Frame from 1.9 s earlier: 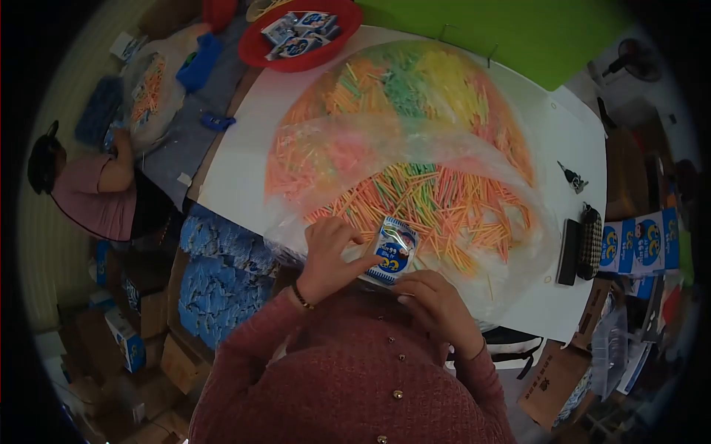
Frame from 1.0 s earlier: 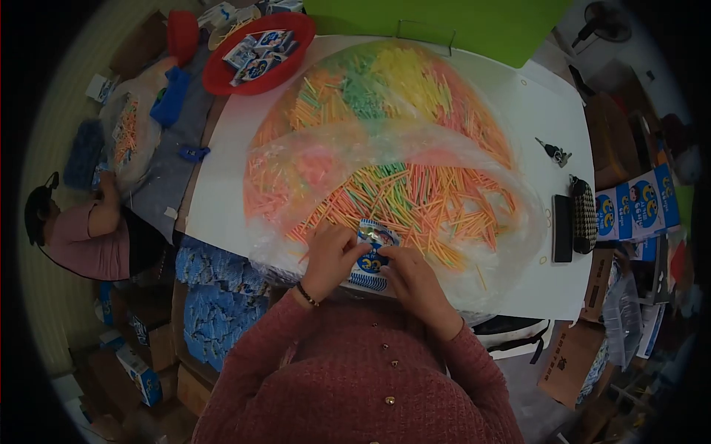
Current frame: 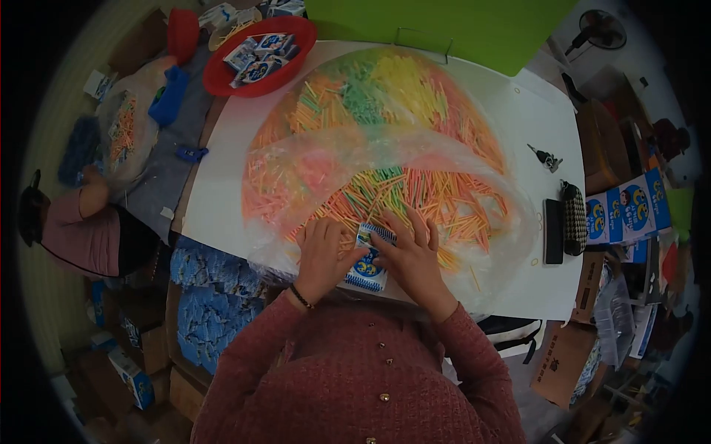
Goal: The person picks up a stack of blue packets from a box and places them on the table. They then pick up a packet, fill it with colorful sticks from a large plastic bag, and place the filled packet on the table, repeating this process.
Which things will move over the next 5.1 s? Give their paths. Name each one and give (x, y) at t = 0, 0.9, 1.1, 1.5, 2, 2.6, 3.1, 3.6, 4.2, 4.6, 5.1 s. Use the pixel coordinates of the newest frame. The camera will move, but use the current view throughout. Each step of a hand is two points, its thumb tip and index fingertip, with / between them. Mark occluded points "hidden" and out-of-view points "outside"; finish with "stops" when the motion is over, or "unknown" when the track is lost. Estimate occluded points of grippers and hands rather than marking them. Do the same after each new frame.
blue packet: (370, 256) (390, 266) (442, 200) (465, 148) (402, 206) (395, 225) (406, 237) (401, 228) (392, 216) (393, 211) (405, 220)
bunch of colorful sticks: hidden hidden hidden hidden hidden (483, 196) (438, 216) (409, 221) (390, 208) hidden hidden
bunch of colorful sticks: hidden hidden hidden hidden hidden hidden hidden hidden hidden (478, 196) (438, 211)
left hand: (365, 252)/(346, 236) (403, 278)/(402, 272) (448, 214)/(446, 210) (478, 160)/(485, 161) (416, 205)/(426, 200) (394, 222)/(405, 217) (398, 243)/(408, 237) (405, 237)/(415, 227) (407, 217)/(412, 194) (409, 219)/(411, 198) (414, 227)/(425, 206)
right hand: (383, 261)/(377, 235) (430, 256)/(428, 250) (491, 192)/(492, 174) (501, 175)/(496, 157) (490, 180)/(488, 171) (484, 195)/(479, 191) (425, 220)/(424, 222) (403, 232)/(399, 220) (479, 216)/(482, 201) (470, 208)/(471, 202) (448, 217)/(451, 207)

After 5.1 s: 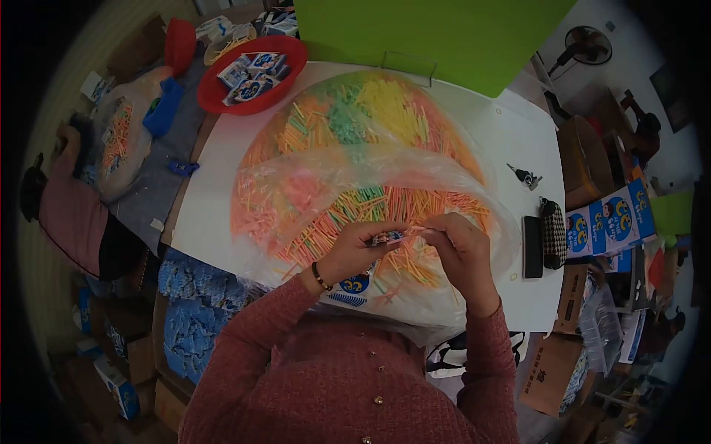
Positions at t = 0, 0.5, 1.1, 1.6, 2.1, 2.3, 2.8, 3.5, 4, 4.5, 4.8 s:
blue packet: (386, 239) (378, 242) (370, 243) (363, 244) (218, 229) (227, 235) stops
blue packet: (353, 284) (353, 284) (353, 284) (353, 284) (353, 284) (353, 284) (353, 284) (352, 270) (348, 269) (345, 264) (340, 251)
bunch of colorful sticks: hidden hidden hidden hidden hidden hidden hidden (473, 207) (460, 217) (458, 215) (421, 235)
left hand: (394, 246)/(404, 226) (399, 248)/(407, 228) (399, 247)/(404, 230) (380, 244)/(384, 227) (202, 206)/(197, 185) (221, 203)/(218, 188) (339, 270)/(319, 262) (353, 269)/(330, 264) (346, 261)/(325, 260) (338, 253)/(329, 251) (329, 238)/(324, 236)
right hand: (424, 236)/(426, 227) (403, 252)/(387, 237) (394, 244)/(371, 227) (380, 267)/(365, 227) (509, 251)/(496, 236) (479, 252)/(477, 242) (456, 239)/(451, 222) (465, 206)/(460, 199) (452, 216)/(447, 211) (470, 211)/(462, 208) (430, 226)/(418, 226)

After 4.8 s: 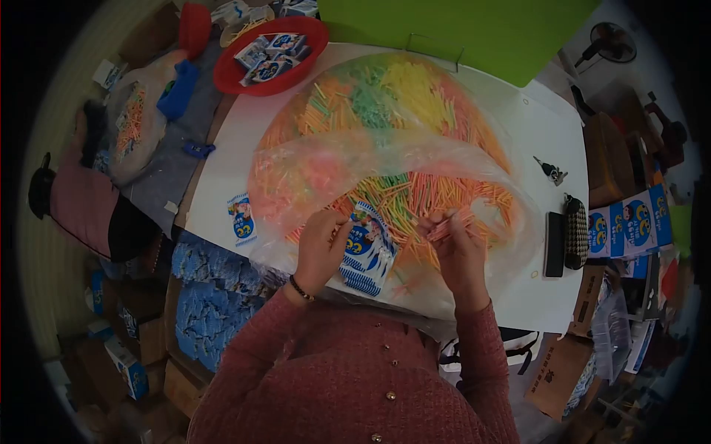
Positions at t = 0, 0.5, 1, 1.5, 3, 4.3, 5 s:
blue packet: (361, 239) (372, 255) (365, 254) (361, 240) (375, 238) (241, 212) (241, 212)
blue packet: hidden hidden hidden (364, 263) (364, 263) (364, 263) (388, 255)
bunch of colorful sticks: (447, 226) (401, 242) (404, 248) (398, 247) (382, 233) hidden hidden
left hand: (350, 225)/(345, 222) (363, 253)/(354, 246) (362, 249)/(347, 246) (347, 244)/(355, 235) (369, 240)/(383, 227) (343, 246)/(326, 238) (364, 249)/(349, 248)
right hand: (457, 217)/(444, 216) (402, 235)/(386, 236) (405, 242)/(395, 246) (393, 245)/(382, 249) (388, 239)/(378, 220) (412, 289)/(407, 281) (489, 213)/(487, 202)

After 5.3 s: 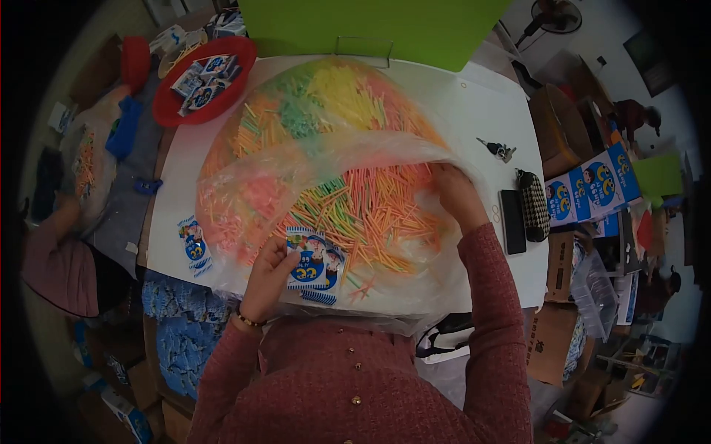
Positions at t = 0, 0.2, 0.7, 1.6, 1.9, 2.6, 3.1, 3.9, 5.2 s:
blue packet: (307, 259) (310, 265) (314, 265) (312, 256) (318, 253) (305, 249) (303, 252) (312, 257) (323, 239)
bunch of colorful sticks: hidden hidden (435, 194) (427, 194) (416, 195) (419, 205) (427, 204) (381, 241) (337, 233)
left hand: (297, 253)/(298, 247) (297, 255)/(305, 243) (306, 257)/(317, 243) (314, 255)/(324, 242) (314, 250)/(324, 237) (310, 242)/(317, 233) (306, 243)/(319, 240) (314, 266)/(322, 258) (343, 247)/(343, 223)
right hand: (442, 179)/(433, 161) (446, 182)/(439, 167) (425, 197)/(422, 189) (430, 202)/(424, 193) (412, 217)/(405, 203) (415, 206)/(410, 202) (419, 205)/(413, 204) (381, 238)/(377, 233) (366, 211)/(353, 199)

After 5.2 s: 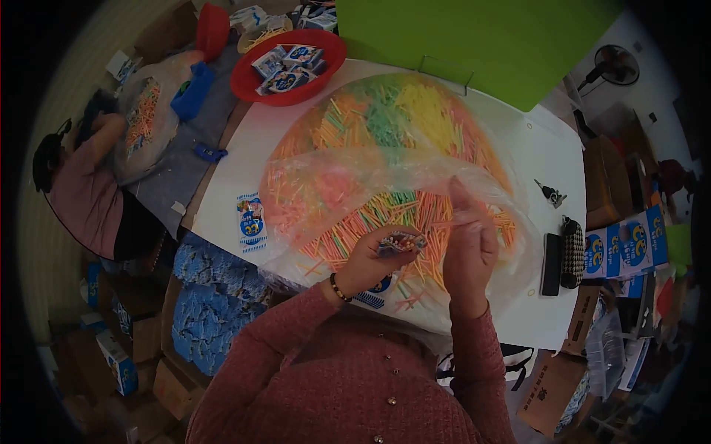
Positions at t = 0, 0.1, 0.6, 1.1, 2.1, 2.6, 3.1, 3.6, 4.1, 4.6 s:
blue packet: (399, 244) (392, 244) (319, 239) (252, 218) stops
blue packet: (377, 289) (377, 289) (377, 289) (377, 289) (379, 270) (380, 269) (382, 268) (373, 253) (386, 254) (388, 252)
bunch of colorful sticks: hidden hidden hidden hidden hidden (484, 236) (488, 234) (475, 218) (487, 231) (457, 252)
left hand: (411, 256)/(416, 234) (406, 254)/(412, 234) (334, 241)/(338, 231) (254, 195)/(245, 181) (377, 267)/(356, 261) (383, 269)/(362, 255) (368, 248)/(364, 238) (361, 236)/(374, 232) (387, 248)/(394, 251) (389, 257)/(397, 252)
right hand: (450, 227)/(440, 214) (478, 225)/(471, 210) (401, 252)/(402, 240) (510, 252)/(501, 251) (440, 251)/(444, 246) (483, 232)/(480, 224) (484, 234)/(480, 231) (468, 227)/(471, 219) (483, 232)/(478, 227) (459, 245)/(451, 243)

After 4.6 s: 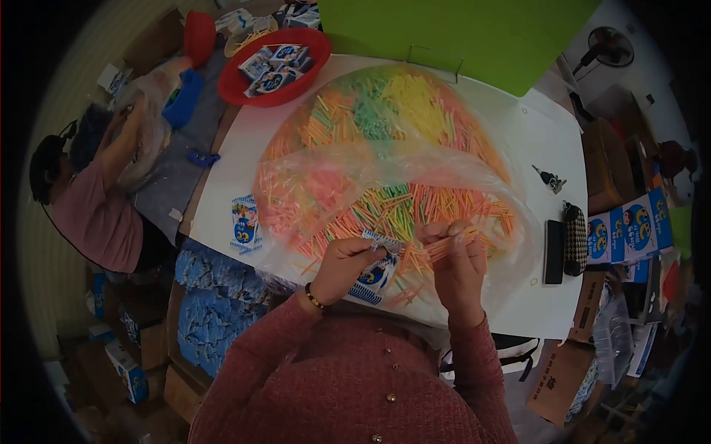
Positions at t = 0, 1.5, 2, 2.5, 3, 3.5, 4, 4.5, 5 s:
blue packet: (380, 248) (239, 223) (245, 223) stops
blue packet: (371, 281) (371, 281) (371, 281) (371, 281) (375, 266) (376, 268) (358, 237) (367, 228) (347, 221)
blue packet: hidden hidden hidden hidden hidden hidden (369, 249) (384, 225) (387, 213)
bunch of colorful sticks: hidden hidden hidden hidden (484, 212) (463, 226) (481, 230) (483, 224) (419, 235)
left hand: (382, 252)/(390, 247) (244, 218)/(245, 210) (343, 253)/(328, 246) (375, 261)/(351, 255) (372, 258)/(347, 258) (369, 256)/(350, 257) (347, 230)/(353, 223) (369, 235)/(380, 234) (352, 223)/(356, 207)
right hand: (451, 237)/(442, 236) (428, 254)/(431, 237) (502, 239)/(503, 231) (468, 189)/(475, 172) (479, 210)/(476, 204) (463, 223)/(461, 212) (491, 216)/(487, 206) (476, 226)/(471, 220) (420, 225)/(407, 224)

